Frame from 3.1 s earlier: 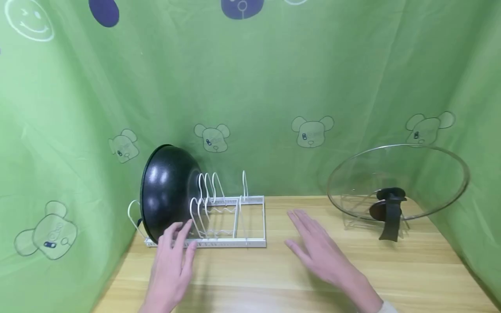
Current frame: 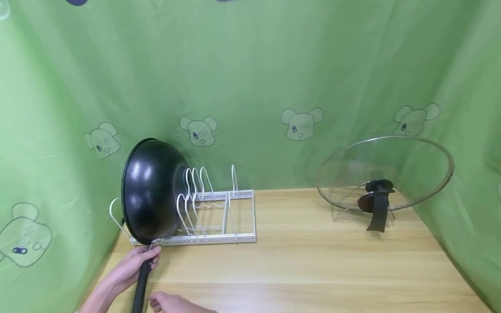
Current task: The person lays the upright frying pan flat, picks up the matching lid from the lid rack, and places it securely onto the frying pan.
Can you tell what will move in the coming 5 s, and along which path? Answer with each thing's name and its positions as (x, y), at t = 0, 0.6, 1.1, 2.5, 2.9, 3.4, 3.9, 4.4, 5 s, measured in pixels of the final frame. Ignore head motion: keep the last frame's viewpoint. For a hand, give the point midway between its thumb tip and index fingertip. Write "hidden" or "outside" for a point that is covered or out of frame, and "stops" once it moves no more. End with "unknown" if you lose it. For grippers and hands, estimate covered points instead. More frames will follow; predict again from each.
black frying pan: (154, 191) (154, 191) (154, 191) (154, 191) (154, 191) (155, 190) (155, 189) (155, 189) (144, 180)
right hand: (163, 304) (152, 300) (150, 295) (142, 297) (141, 297) (143, 297) (146, 297) (145, 297) (141, 296)

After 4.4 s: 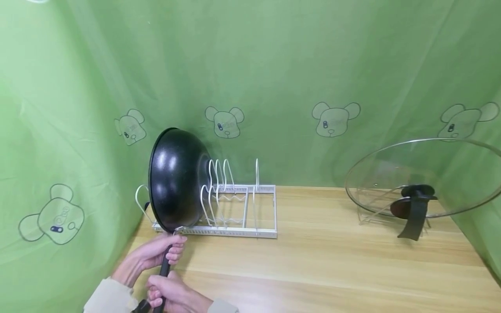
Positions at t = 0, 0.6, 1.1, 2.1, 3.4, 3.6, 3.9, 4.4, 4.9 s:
black frying pan: (179, 180) (169, 170) (158, 156) (141, 133) (146, 130) (160, 131) (177, 132) (209, 137) (241, 141)
left hand: (194, 240) (189, 237) (187, 232) (190, 220) (214, 220) (224, 221) (238, 223) (261, 227) (284, 232)
right hand: (167, 284) (163, 283) (163, 281) (173, 270) (201, 266) (210, 267) (223, 266) (245, 267) (266, 271)

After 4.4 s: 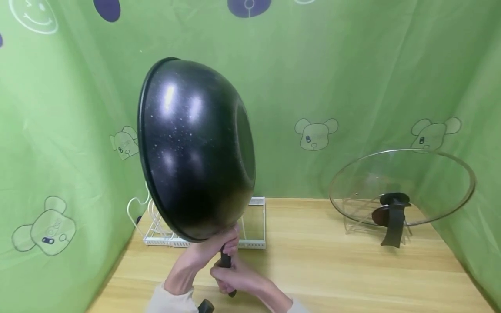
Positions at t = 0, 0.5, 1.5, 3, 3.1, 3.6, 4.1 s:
black frying pan: (197, 150) (228, 153) (277, 154) (286, 151) (286, 151) (287, 153) (285, 156)
left hand: (246, 233) (268, 238) (294, 241) (293, 244) (293, 243) (294, 245) (298, 247)
right hand: (232, 275) (253, 278) (272, 282) (280, 299) (280, 297) (278, 295) (283, 299)

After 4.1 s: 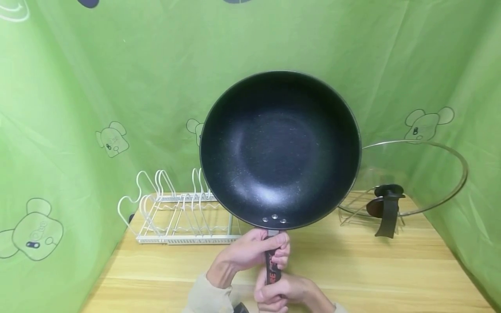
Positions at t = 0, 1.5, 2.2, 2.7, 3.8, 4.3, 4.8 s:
black frying pan: (280, 150) (270, 149) (275, 152) (274, 154) (281, 158) (286, 160) hidden
right hand: (280, 295) (279, 289) (281, 295) (280, 302) (327, 229) (363, 171) unknown

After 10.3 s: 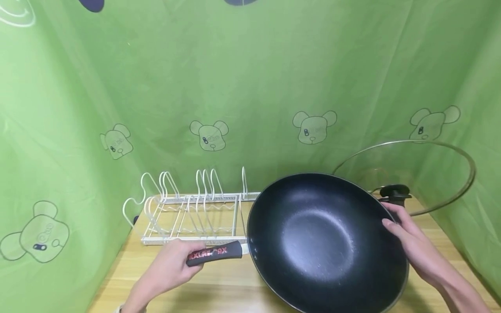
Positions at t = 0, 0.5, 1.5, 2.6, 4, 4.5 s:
black frying pan: (326, 244) (331, 253) (331, 260) (322, 254) stops
left hand: (215, 260) (226, 267) (238, 270) (235, 260) (236, 258) (239, 250)
right hand: (390, 210) (397, 228) (395, 239) (381, 234) unknown

